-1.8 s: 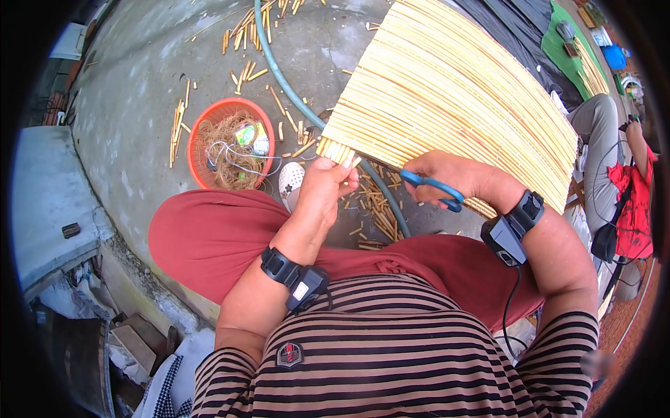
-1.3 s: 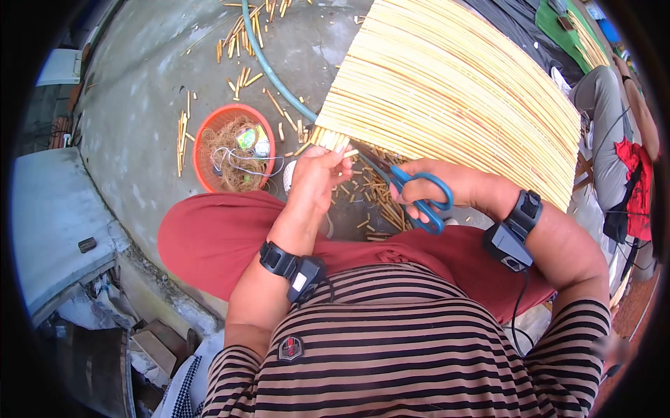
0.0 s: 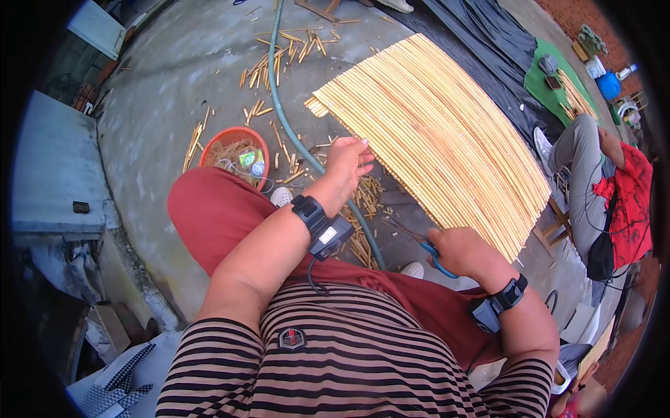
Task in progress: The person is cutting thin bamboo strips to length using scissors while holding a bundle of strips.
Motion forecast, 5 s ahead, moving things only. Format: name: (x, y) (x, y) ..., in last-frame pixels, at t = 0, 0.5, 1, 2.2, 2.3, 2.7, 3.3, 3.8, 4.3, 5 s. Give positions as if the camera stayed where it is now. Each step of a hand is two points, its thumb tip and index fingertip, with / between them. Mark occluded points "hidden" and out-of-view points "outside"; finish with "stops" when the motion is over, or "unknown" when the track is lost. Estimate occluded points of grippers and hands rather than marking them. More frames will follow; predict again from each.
blue-handled scissors: (426, 246) (420, 239) (410, 207) (383, 185) (383, 186) (383, 193) (383, 191) (374, 188) (367, 177) (361, 172)
left hand: (365, 140)/(362, 142) (319, 126)/(319, 134) (320, 116)/(319, 119) (334, 176)/(336, 174) (334, 176)/(336, 174) (334, 174)/(336, 173) (335, 176)/(337, 174) (326, 165)/(327, 167) (320, 155)/(319, 158) (320, 157)/(322, 160)
right hand: (432, 257)/(440, 244) (437, 241)/(434, 234) (409, 224)/(411, 204) (381, 201)/(389, 199) (382, 202)/(389, 199) (387, 205)/(392, 198) (387, 206)/(389, 206) (378, 196)/(380, 191) (363, 191)/(372, 193) (359, 183)/(365, 188)

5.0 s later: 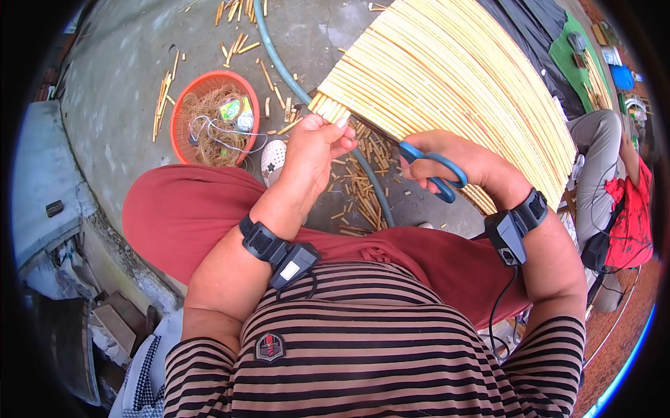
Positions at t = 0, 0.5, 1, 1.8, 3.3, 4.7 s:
blue-handled scissors: (409, 153) (405, 156) (422, 162) (408, 155) (407, 162) (410, 160)
right hand: (408, 170)/(411, 173) (415, 170)/(415, 167) (429, 182)/(427, 181) (412, 174)/(409, 174) (418, 179)/(414, 173) (420, 184)/(418, 179)

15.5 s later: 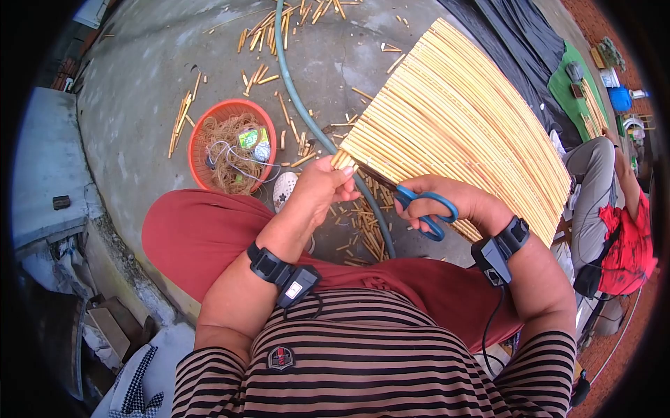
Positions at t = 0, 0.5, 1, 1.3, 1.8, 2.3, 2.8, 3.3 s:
right hand: (410, 215)/(404, 214) (413, 216)/(411, 214) (414, 223)/(408, 218) (408, 218)/(403, 215) (412, 212)/(411, 206) (420, 224)/(412, 219) (407, 219)/(404, 215) (410, 226)/(403, 221)

